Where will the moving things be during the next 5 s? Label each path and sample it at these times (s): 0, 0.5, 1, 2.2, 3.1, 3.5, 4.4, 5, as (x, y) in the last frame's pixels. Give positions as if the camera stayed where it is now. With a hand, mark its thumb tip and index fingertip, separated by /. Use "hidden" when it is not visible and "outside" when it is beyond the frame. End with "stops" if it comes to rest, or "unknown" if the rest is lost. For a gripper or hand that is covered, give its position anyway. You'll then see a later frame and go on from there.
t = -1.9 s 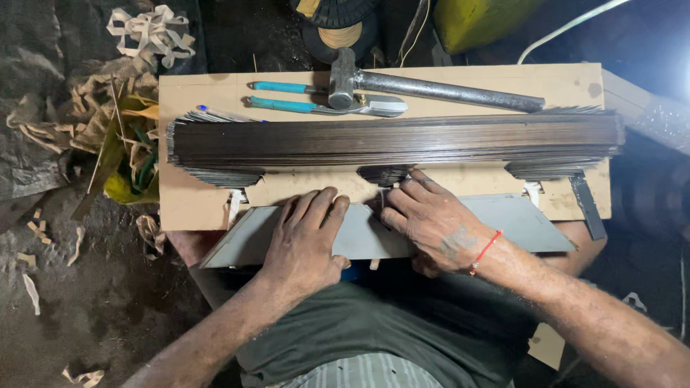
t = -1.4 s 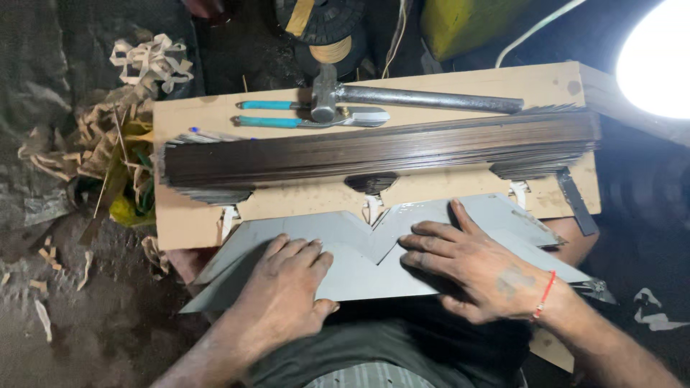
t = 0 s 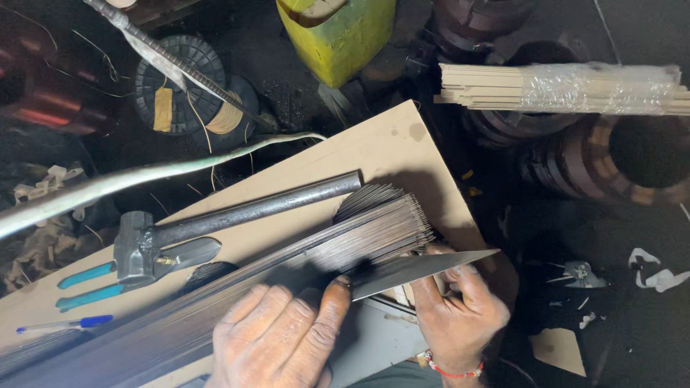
grey notched steel lamination sheet: (354, 289) (387, 272) (322, 305) (280, 316) (256, 323) (238, 330) hidden hidden
left hand: (330, 340)/(342, 276) (363, 333)/(380, 270) (288, 333)/(299, 287) (173, 371)/(159, 380) (162, 385)/(154, 384) outside/(160, 379) outside outside
right hand: (420, 263)/(437, 246) (417, 261)/(425, 245) (463, 270)/(476, 272) (520, 223)/(519, 222) (492, 244)/(489, 234) (417, 268)/(417, 260) (405, 257)/(413, 255) (335, 366)/(329, 341)

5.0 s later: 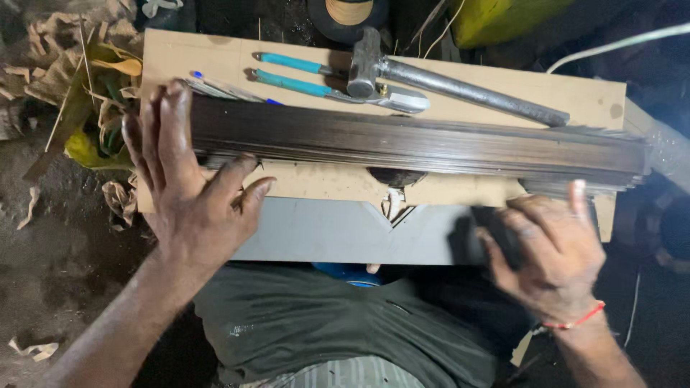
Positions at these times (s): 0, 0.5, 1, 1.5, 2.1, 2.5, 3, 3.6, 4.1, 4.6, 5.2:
grey notched steel lamination sheet: (391, 246) (391, 246) (389, 257) (387, 271) (398, 276) (393, 300) (394, 207) (316, 174) (303, 180) (291, 180) (391, 201)
left hand: (282, 187)/(257, 173) (319, 259)/(325, 193) (315, 265)/(334, 204) (342, 268)/(369, 231) (352, 282)/(377, 237) (282, 316)/(289, 296) (173, 217)/(162, 205) (198, 208)/(99, 150) (180, 192)/(113, 138) (184, 196)/(143, 150) (117, 175)/(124, 165)
right hand: (484, 240)/(500, 218) (425, 269)/(426, 210) (431, 287)/(424, 217) (428, 286)/(416, 216) (428, 297)/(419, 225) (456, 311)/(431, 274) (437, 221)/(419, 194) (299, 176)/(293, 155) (289, 190)/(276, 159) (276, 177)/(246, 146) (434, 202)/(440, 190)

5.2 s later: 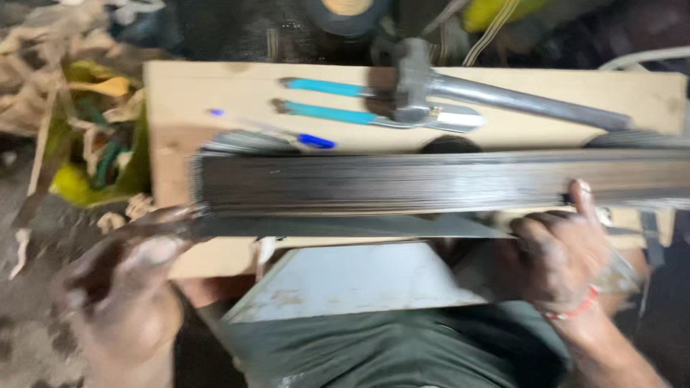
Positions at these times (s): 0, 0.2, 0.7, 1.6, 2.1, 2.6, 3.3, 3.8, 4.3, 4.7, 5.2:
grey notched steel lamination sheet: (453, 227) (454, 228) (467, 226) (463, 222) (478, 216) hidden hidden hidden hidden hidden hidden
rust-speckled notched steel lamination sheet: (442, 282) (442, 282) (442, 282) (442, 282) (442, 282) (442, 282) (442, 282) (442, 282) (457, 291) (436, 298) (510, 277)
left hand: (159, 248)/(162, 232) (130, 255)/(146, 244) (185, 247)/(162, 230) (185, 242)/(178, 230) (218, 230)/(173, 207) (297, 240)/(293, 226) (333, 226)/(305, 233) (376, 298)/(381, 227) (382, 306)/(396, 241) (340, 332)/(332, 255) (436, 280)/(479, 243)
right hand: (505, 228)/(516, 218) (526, 231)/(536, 219) (534, 225)/(544, 219) (511, 224)/(543, 218) (578, 214)/(607, 216) (603, 217)/(594, 214) (597, 229)/(612, 215) (518, 297)/(520, 248) (521, 307)/(517, 256) (579, 332)/(559, 289) (665, 284)/(679, 276)

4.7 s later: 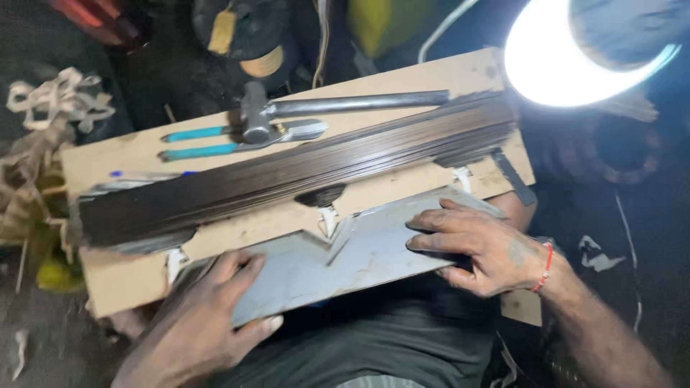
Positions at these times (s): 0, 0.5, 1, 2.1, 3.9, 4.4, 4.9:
rust-speckled notched steel lamination sheet: (334, 278) (379, 238) (434, 162) (448, 157) (304, 197) (312, 198) (331, 199)
left hand: (262, 329)/(250, 266) (328, 262)/(351, 221) (420, 185)/(450, 131) (473, 168)/(500, 127) (293, 190)/(293, 192) (299, 194)/(297, 204) (300, 192)/(297, 190)
right hand: (448, 272)/(417, 240) (496, 212)/(491, 200) (482, 176)/(498, 151) (484, 179)/(498, 156) unknown

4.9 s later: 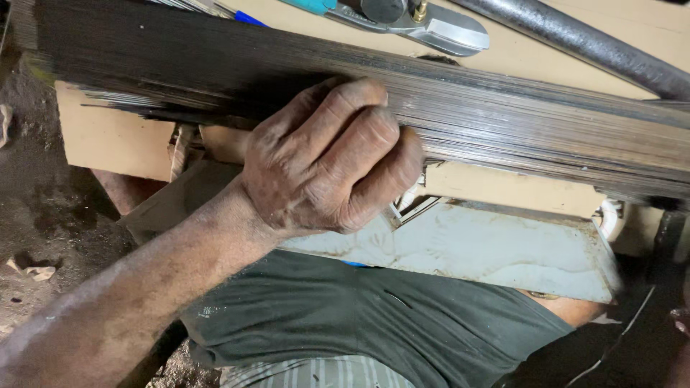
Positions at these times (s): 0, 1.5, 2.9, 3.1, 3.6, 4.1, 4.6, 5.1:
stained notched steel lamination sheet: (396, 248) (396, 248) (399, 202) (399, 202) (397, 202) (396, 204) (402, 215) (413, 216)
left hand: (413, 144)/(409, 138) (217, 124)/(193, 94) (317, 246)/(341, 158) (312, 227)/(338, 165) (307, 229)/(338, 163) (316, 244)/(351, 165) (363, 245)/(385, 210) (366, 249)/(395, 211)
right hand: (649, 220)/(657, 209) (628, 205)/(660, 211) (443, 265)/(442, 182) (435, 268)/(447, 171) (435, 266)/(458, 173) (433, 267)/(448, 177) (420, 278)/(415, 207) (422, 274)/(423, 205)

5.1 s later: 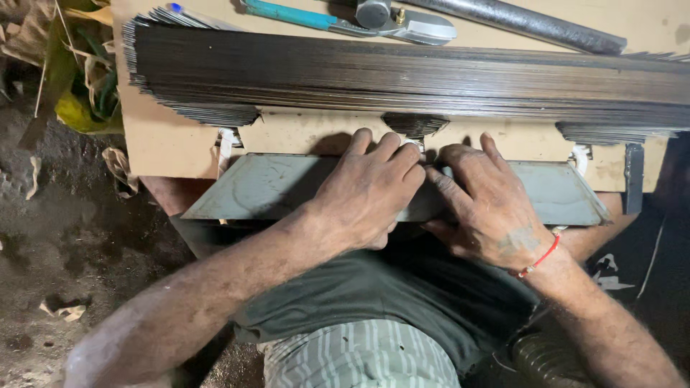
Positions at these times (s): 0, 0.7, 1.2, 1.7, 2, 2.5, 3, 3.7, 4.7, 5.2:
stained notched steel lamination sheet: (418, 203) (415, 166) (264, 124) (236, 89) (204, 87) (215, 89) (243, 81) (414, 143) (418, 162) (412, 134)
left hand: (384, 217)/(404, 179) (187, 192)/(181, 178) (196, 165)/(105, 113) (219, 165)/(96, 105) (201, 153)/(67, 83) (211, 157)/(133, 92) (163, 130)/(109, 73) (102, 160)/(114, 152) (136, 175)/(137, 170) (141, 159)/(133, 148)
right hand: (435, 230)/(426, 166) (506, 176)/(487, 145) (342, 154)/(314, 126) (285, 126)/(274, 94) (271, 140)/(242, 93) (256, 121)/(228, 86) (270, 116)/(239, 69) (508, 127)/(519, 116) (471, 156)/(511, 148) (468, 140)/(503, 139)

